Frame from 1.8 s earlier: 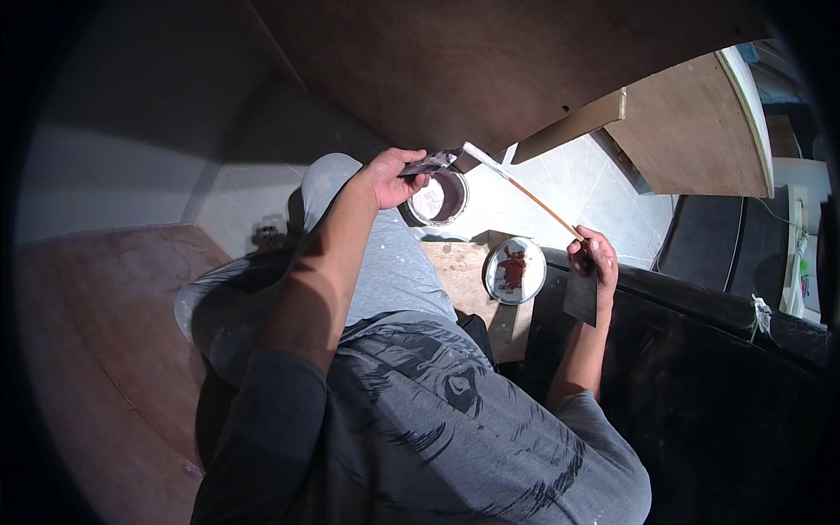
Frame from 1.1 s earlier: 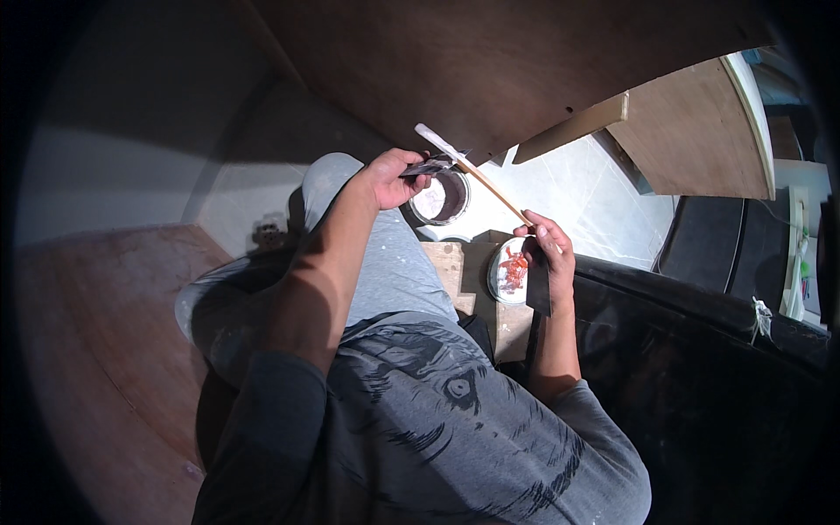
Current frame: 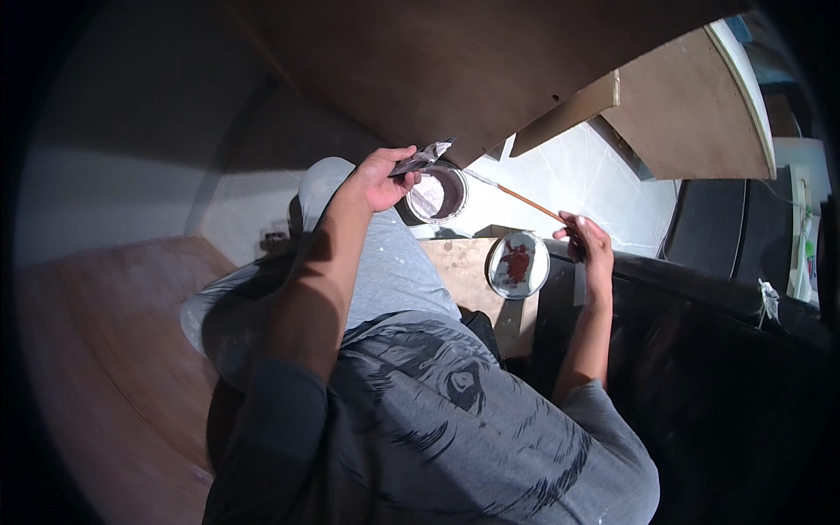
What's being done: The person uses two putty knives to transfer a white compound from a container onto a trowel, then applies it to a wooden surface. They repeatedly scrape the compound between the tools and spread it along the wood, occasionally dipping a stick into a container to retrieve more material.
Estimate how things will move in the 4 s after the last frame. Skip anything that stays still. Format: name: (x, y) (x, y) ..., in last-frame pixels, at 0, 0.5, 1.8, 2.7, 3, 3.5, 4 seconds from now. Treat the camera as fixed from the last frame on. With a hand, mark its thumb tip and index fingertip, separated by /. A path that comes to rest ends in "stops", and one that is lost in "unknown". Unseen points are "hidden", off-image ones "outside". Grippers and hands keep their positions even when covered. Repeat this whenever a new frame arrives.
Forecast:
metal scraper blade: (421, 159) (417, 170) (406, 183) (346, 163) (386, 232) (367, 171) (432, 189)
metal scraper blade: (579, 278) (452, 217) (450, 219) (519, 169) (455, 153) (548, 217) (587, 147)
wooden stirring stick: (514, 194) hidden (485, 197) stops
left hand: (414, 146)/(415, 153) (407, 151)/(413, 157) (389, 262)/(399, 203) (321, 178)/(351, 153) (399, 209)/(420, 213) (336, 197)/(344, 148) (385, 187)/(420, 144)
right hand: (579, 219)/(561, 216) (439, 184)/(455, 197) (450, 187)/(415, 168) (550, 154)/(516, 130) (488, 132)/(454, 116) (582, 201)/(546, 160) (639, 186)/(632, 120)

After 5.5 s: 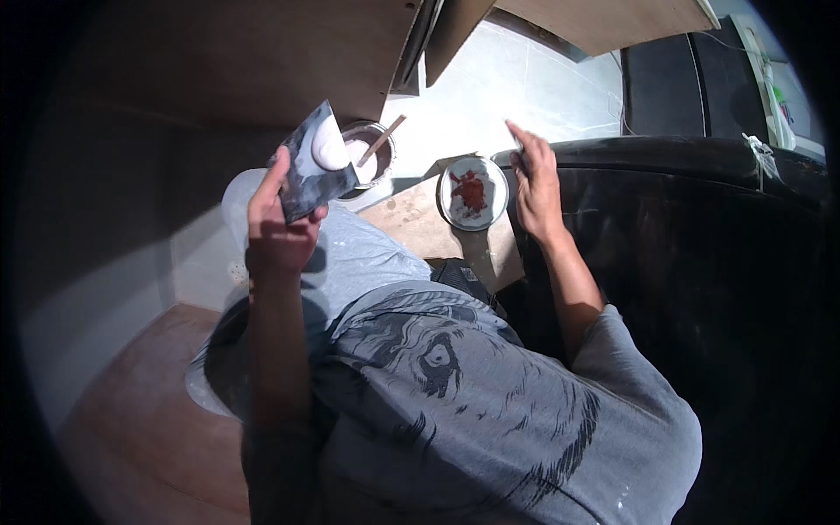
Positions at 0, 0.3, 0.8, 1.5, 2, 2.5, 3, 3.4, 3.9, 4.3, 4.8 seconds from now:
metal scraper blade: (315, 163) (320, 170) (327, 174) (331, 175) (334, 174) (358, 174) (385, 193) (358, 188) stops
metal scraper blade: (514, 164) (484, 217) (477, 197) (475, 197) (468, 201) (397, 163) (462, 184) (481, 201) (476, 200) (479, 203) (401, 162)
left hand: (272, 156)/(305, 148) (296, 159)/(320, 156) (299, 161)/(319, 156) (301, 161)/(321, 159) (305, 160)/(324, 160) (323, 161)/(349, 150) (349, 170)/(380, 159) (330, 171)/(351, 166) (331, 172)/(352, 168) stops
right hand: (514, 158)/(510, 124) (497, 230)/(491, 207) (484, 203)/(483, 195) (479, 207)/(481, 204) (474, 207)/(467, 192) (425, 201)/(400, 169) (483, 189)/(462, 161) (497, 214)/(494, 197) (486, 209)/(485, 202) (489, 208)/(483, 193) (432, 191)/(400, 166)

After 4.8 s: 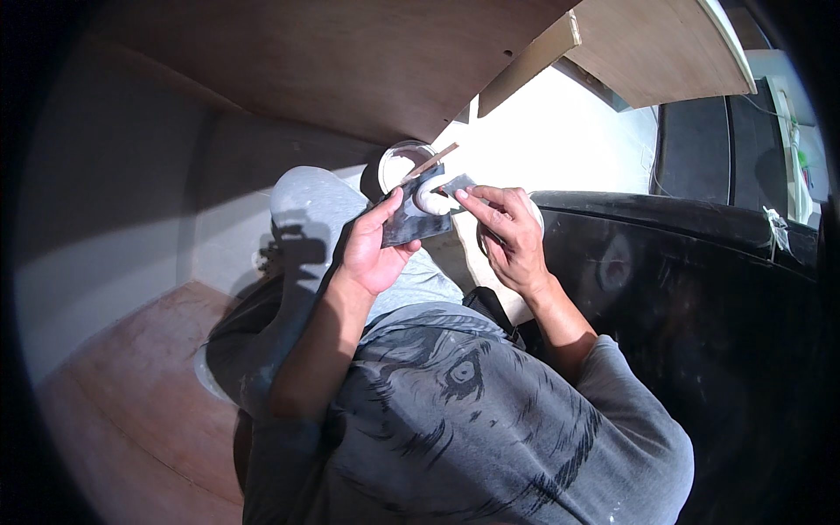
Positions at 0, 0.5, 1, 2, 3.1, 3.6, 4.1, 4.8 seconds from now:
metal scraper blade: (417, 209) (430, 217) (416, 219) (254, 256) (256, 234) (283, 213) (285, 202) (329, 172)
metal scraper blade: (459, 190) (507, 188) (422, 160) (258, 195) (281, 158) (283, 164) (323, 109) (319, 112)
round white lid with red paste: (530, 217) (530, 217) (513, 228) (414, 172) hidden hidden hidden hidden
left hand: (394, 189)/(413, 187) (405, 195)/(430, 194) (384, 197)/(402, 197) (222, 259)/(240, 237) (224, 237)/(244, 199) (253, 240)/(263, 208) (283, 236)/(272, 215) (333, 175)/(301, 156)
right hand: (483, 223)/(461, 195) (518, 198)/(521, 173) (538, 205)/(533, 201) (445, 174)/(453, 174) (281, 147)/(283, 139) (288, 163)/(287, 164) (330, 102)/(309, 91) (324, 104)/(294, 89)

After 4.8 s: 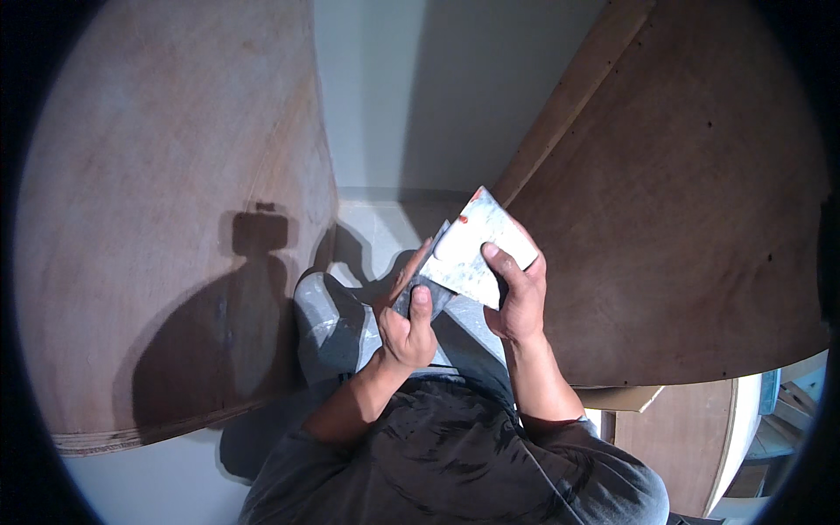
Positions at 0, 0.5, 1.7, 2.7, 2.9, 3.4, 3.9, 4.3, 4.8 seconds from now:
metal scraper blade: (420, 282) (418, 272) (416, 273) (400, 246) (404, 241) (425, 272) (425, 271) (427, 282) (428, 288)
metal scraper blade: (479, 247) (472, 278) (468, 247) (537, 219) (485, 266) (468, 253) (497, 228) (485, 249) (483, 265)
left hand: (420, 287)/(427, 246) (400, 253)/(432, 246) (409, 262)/(423, 242) (371, 242)/(387, 218) (373, 246)/(388, 215) (392, 258)/(421, 245) (405, 256)/(424, 240) (415, 267)/(427, 248) (422, 270)/(438, 255)
right hand: (491, 247)/(493, 212) (480, 305)/(465, 300) (483, 283)/(458, 267) (546, 233)/(539, 203) (507, 259)/(497, 233) (503, 290)/(501, 256) (511, 259)/(484, 237) (499, 289)/(472, 270) (500, 303)/(475, 284)

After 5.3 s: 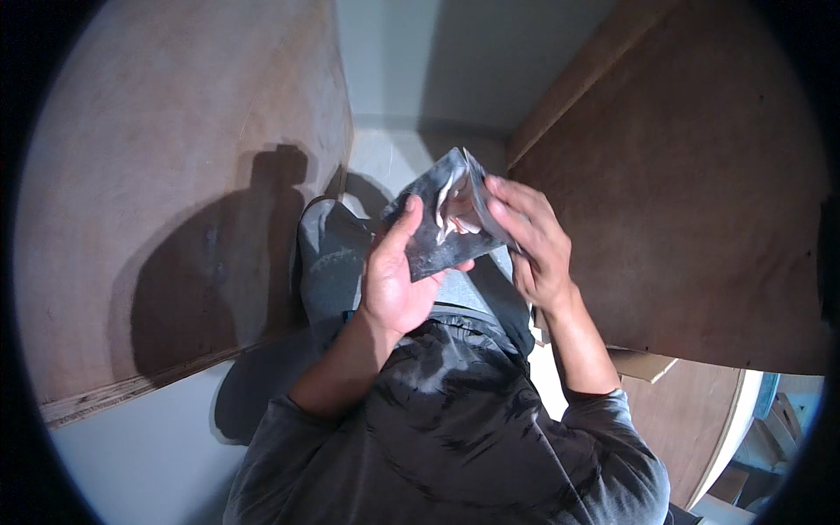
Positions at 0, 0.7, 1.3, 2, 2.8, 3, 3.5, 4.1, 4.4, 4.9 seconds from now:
metal scraper blade: (444, 220) (443, 242) (427, 214) (409, 238) (425, 242) (424, 226) (430, 222) (422, 241) (427, 249) (426, 241)
metal scraper blade: (488, 202) (510, 199) (522, 195) (494, 194) (516, 226) (521, 200) (494, 203) (476, 220) (473, 226) (484, 227)
left hand: (408, 201)/(446, 189) (427, 240)/(434, 203) (392, 203)/(427, 188) (376, 221)/(411, 212) (404, 222)/(418, 214) (399, 203)/(415, 198) (407, 204)/(430, 190) (404, 209)/(439, 207) (412, 213)/(443, 214) (411, 206)/(444, 204)
right hand: (508, 231)/(487, 202) (528, 199)/(517, 181) (522, 218)/(535, 181) (533, 189)/(501, 178) (518, 237)/(520, 218) (522, 213)/(514, 185) (514, 238)/(476, 214) (511, 265)/(465, 244) (511, 269)/(474, 255) (516, 266)/(468, 244)

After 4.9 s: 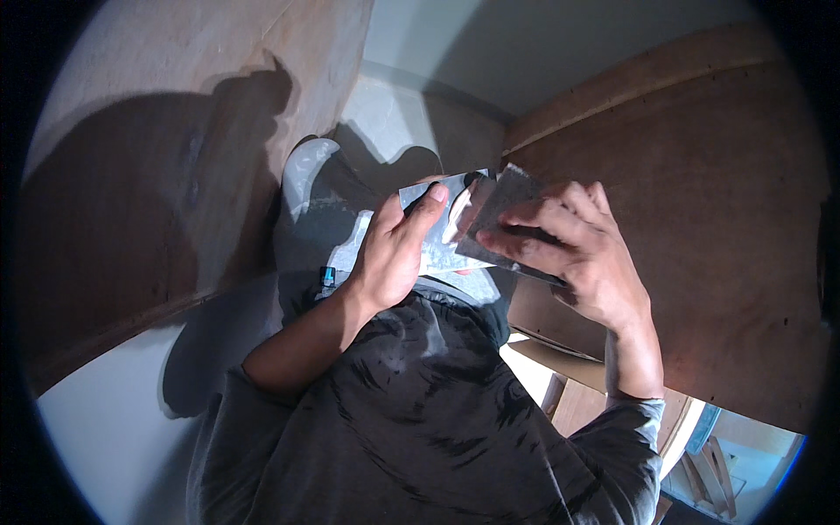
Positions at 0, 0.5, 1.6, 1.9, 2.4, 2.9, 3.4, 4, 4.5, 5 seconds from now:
metal scraper blade: (444, 223) (481, 209) (456, 186) (455, 185) (449, 193) (447, 192) (460, 187) (443, 148) (431, 165) (416, 148)
metal scraper blade: (509, 223) (532, 211) (511, 202) (540, 162) (519, 180) (514, 198) (521, 192) (495, 198) (490, 191) (522, 164)
left hand: (439, 185)/(466, 189) (441, 178)/(483, 176) (434, 154)/(475, 158) (430, 155)/(467, 159) (438, 169)/(466, 168) (439, 167)/(466, 165) (431, 153)/(481, 157) (417, 152)/(445, 124) (406, 134)/(453, 142) (397, 112)/(428, 123)
right hand: (530, 266)/(493, 236) (520, 226)/(532, 214) (502, 229)/(492, 217) (537, 190)/(521, 164) (534, 231)/(497, 196) (528, 245)/(494, 208) (519, 225)/(515, 194) (517, 194)/(516, 160) (492, 231)/(476, 208) (532, 192)/(503, 166)

